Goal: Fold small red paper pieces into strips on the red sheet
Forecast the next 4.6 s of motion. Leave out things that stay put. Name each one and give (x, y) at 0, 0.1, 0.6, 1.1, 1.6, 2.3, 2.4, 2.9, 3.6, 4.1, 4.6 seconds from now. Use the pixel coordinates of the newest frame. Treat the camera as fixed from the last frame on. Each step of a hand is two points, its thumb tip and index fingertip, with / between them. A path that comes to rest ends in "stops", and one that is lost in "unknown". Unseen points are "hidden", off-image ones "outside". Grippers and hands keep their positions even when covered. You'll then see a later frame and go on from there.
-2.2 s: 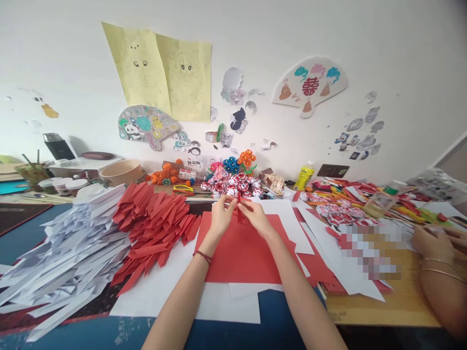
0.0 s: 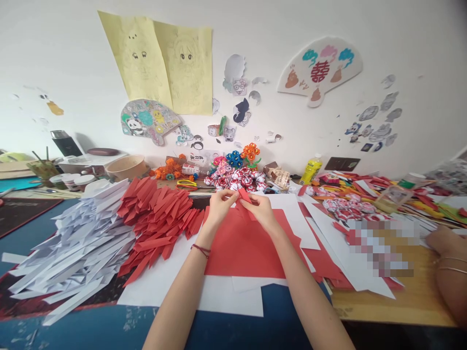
left hand: (239, 193)/(239, 196) (239, 193)/(239, 196) (238, 194)/(238, 197) (239, 194)/(239, 197) (237, 194)/(237, 198) (239, 194)/(237, 201) (238, 195)/(236, 202) (237, 194)/(235, 203) (233, 194)/(234, 196) (246, 205)/(241, 209) (246, 202)/(237, 209)
right hand: (241, 201)/(238, 197) (241, 200)/(238, 197) (241, 200)/(238, 199) (241, 198)/(241, 203) (241, 201)/(241, 206) (243, 200)/(243, 205) (242, 199)/(243, 205) (241, 200)/(243, 205) (250, 196)/(251, 189) (252, 193)/(250, 187) (246, 196)/(247, 205)

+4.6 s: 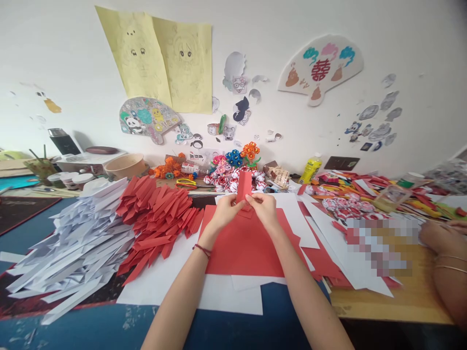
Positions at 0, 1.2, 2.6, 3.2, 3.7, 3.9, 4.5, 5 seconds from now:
small red paper piece: (244, 187) (245, 184) (249, 184) stops
left hand: (246, 201)/(237, 208) (241, 197)/(242, 197) (243, 193)/(237, 187) (242, 192)/(242, 198) (246, 196)/(244, 202) (247, 197)/(243, 203) (242, 194)/(242, 197) (240, 192)/(242, 197)

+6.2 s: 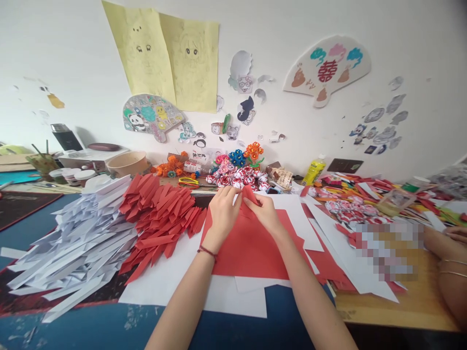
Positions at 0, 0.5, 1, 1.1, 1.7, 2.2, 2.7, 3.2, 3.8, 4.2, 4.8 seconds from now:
left hand: (241, 194)/(242, 195) (245, 191)/(244, 193) (245, 192)/(243, 194) (246, 192)/(243, 195) (248, 193)/(246, 196) (245, 191)/(243, 194) (245, 190)/(244, 194) (244, 191)/(243, 196) (245, 195)/(242, 204) (246, 195)/(241, 205) (242, 193)/(241, 195)

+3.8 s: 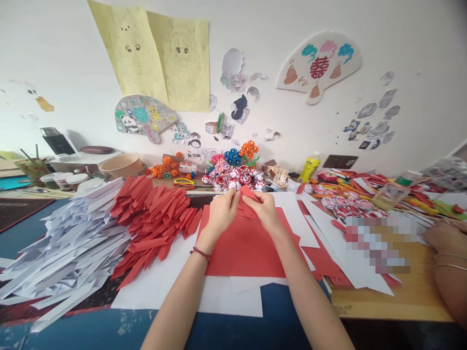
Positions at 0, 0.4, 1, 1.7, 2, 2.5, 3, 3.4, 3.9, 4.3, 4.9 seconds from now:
left hand: (239, 194)/(236, 203) (239, 194)/(234, 204) (235, 193)/(235, 195) (233, 195)/(231, 195) (237, 194)/(233, 196) (239, 202)/(236, 205) (239, 201)/(237, 205) (239, 200)/(235, 204) (237, 196)/(233, 201) (245, 197)/(240, 202) (240, 204)/(247, 198)
right hand: (244, 196)/(248, 204) (244, 197)/(250, 205) (242, 199)/(243, 200) (253, 193)/(252, 188) (241, 200)/(241, 203) (243, 202)/(244, 204) (247, 199)/(247, 204) (245, 200)/(246, 204) (252, 196)/(252, 197) (246, 195)/(243, 201) (248, 198)/(252, 207)

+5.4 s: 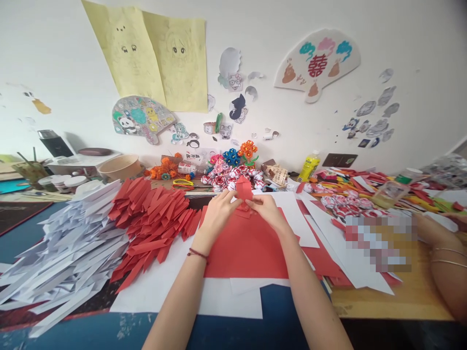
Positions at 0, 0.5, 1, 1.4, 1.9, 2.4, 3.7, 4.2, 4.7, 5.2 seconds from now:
left hand: (235, 202)/(241, 202) (241, 206)/(246, 206) (241, 198)/(234, 185) (241, 197)/(238, 200) (241, 197)/(238, 202) (238, 196)/(238, 200) (241, 198)/(241, 205) (243, 200)/(243, 205) (239, 196)/(240, 202) (236, 198)/(235, 201)
right hand: (245, 201)/(248, 209) (248, 200)/(248, 208) (246, 200)/(242, 203) (243, 202)/(239, 200) (243, 203)/(239, 203) (244, 201)/(241, 200) (246, 198)/(245, 199) (247, 196)/(247, 198) (248, 194)/(247, 199) (254, 191)/(254, 196)

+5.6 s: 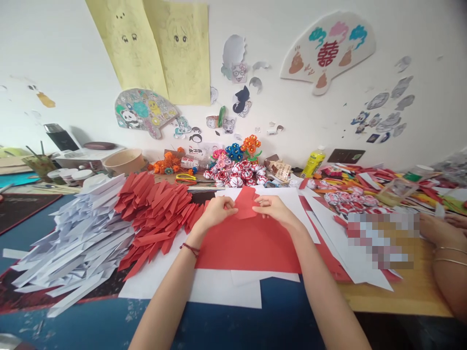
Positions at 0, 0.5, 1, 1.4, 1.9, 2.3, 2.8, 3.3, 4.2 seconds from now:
small red paper piece: (245, 208) (243, 213) (243, 217) stops
left hand: (237, 210)/(234, 211) (236, 216)/(234, 214) (232, 215)/(235, 212) (232, 215)/(236, 214) (230, 214)/(236, 218) (234, 217)/(238, 218) (235, 219)/(236, 221) (234, 219)/(234, 223) (229, 220)/(238, 217)
right hand: (252, 209)/(253, 205) (250, 218)/(251, 215) (250, 215)/(250, 214) (252, 215)/(247, 216) (252, 214)/(247, 216) (255, 216)/(247, 218) (253, 217)/(251, 223) (256, 219)/(249, 221) (259, 222)/(246, 212)

